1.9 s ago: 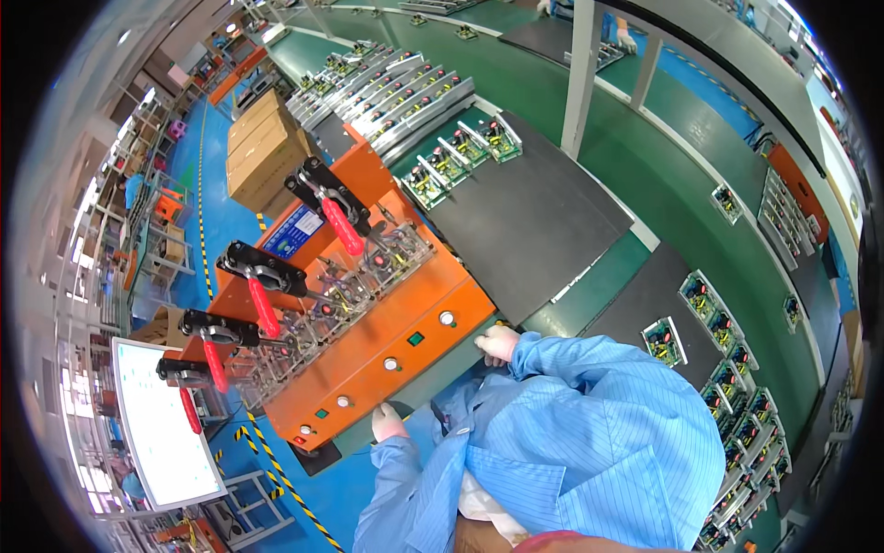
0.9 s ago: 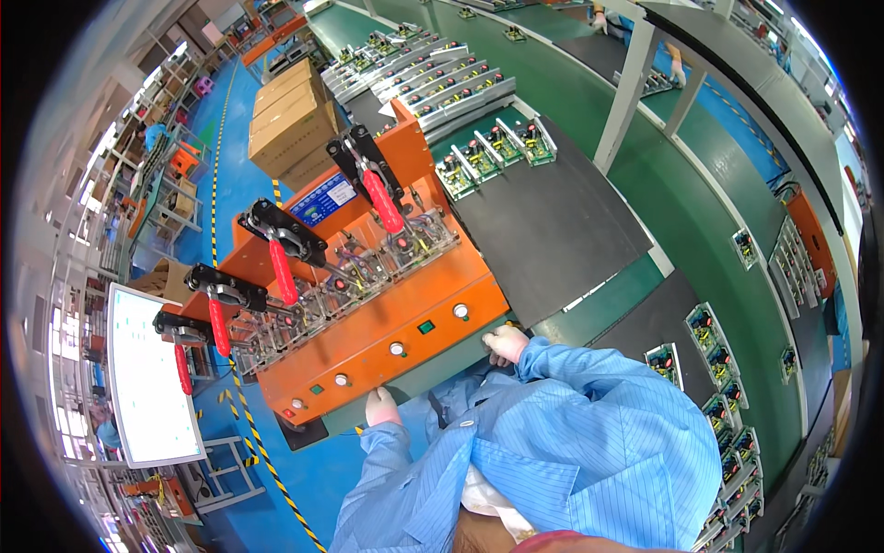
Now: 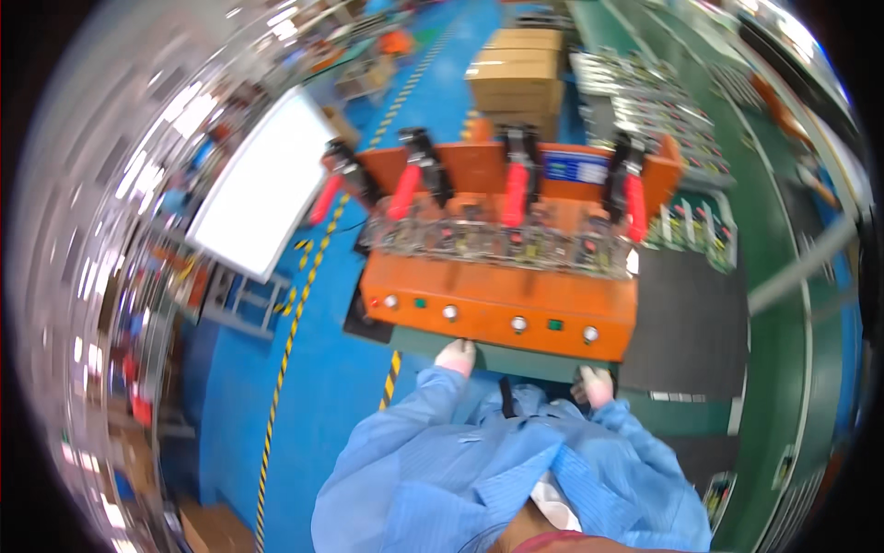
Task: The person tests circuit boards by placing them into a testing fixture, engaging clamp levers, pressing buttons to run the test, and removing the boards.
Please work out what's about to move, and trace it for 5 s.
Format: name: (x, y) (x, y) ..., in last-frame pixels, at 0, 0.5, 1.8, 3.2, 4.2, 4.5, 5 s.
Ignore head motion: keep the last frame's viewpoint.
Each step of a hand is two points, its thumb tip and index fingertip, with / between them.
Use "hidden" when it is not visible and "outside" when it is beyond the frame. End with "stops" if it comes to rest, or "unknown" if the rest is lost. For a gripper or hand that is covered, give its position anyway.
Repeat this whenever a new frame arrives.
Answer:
green circuit board in metal frame: (653, 229) (653, 229) (653, 229) (653, 229) (653, 229) (653, 229) (650, 257)
green circuit board in metal frame: (674, 228) (674, 228) (674, 228) (674, 228) (674, 228) (674, 229) (676, 274)
right hand: (585, 367)/(577, 380) (589, 368)/(582, 380) (591, 363)/(586, 376) (584, 368)/(577, 381) (664, 257)/(671, 251) (659, 233)/(675, 222) (665, 293)/(677, 280)

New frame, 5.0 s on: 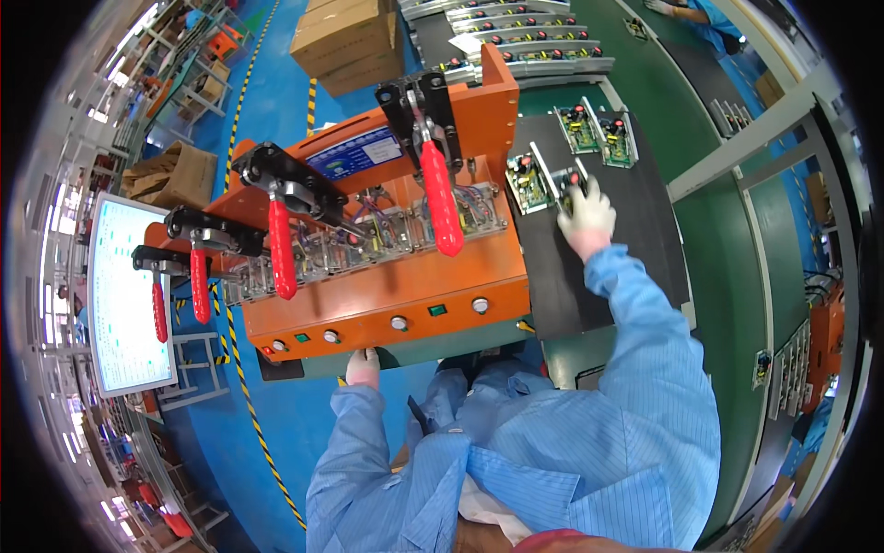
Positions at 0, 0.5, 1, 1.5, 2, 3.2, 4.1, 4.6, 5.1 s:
green circuit board in metal frame: (529, 182) (529, 189) (549, 240) (563, 273) stops
green circuit board in metal frame: (569, 187) (576, 182) (580, 213) (601, 255) stops
green circuit board in metal frame: (579, 130) (579, 130) (579, 130) (579, 130) (577, 134) (541, 215) stops
green circuit board in metal frame: (616, 138) (616, 138) (616, 138) (617, 130) (613, 137) (581, 201) stops
right hand: (563, 212)/(574, 193) (555, 202)/(577, 181) (562, 240)/(581, 212) (594, 135)/(598, 125) (581, 145)/(587, 130) (559, 242)/(558, 221) (493, 326)/(494, 335) stops

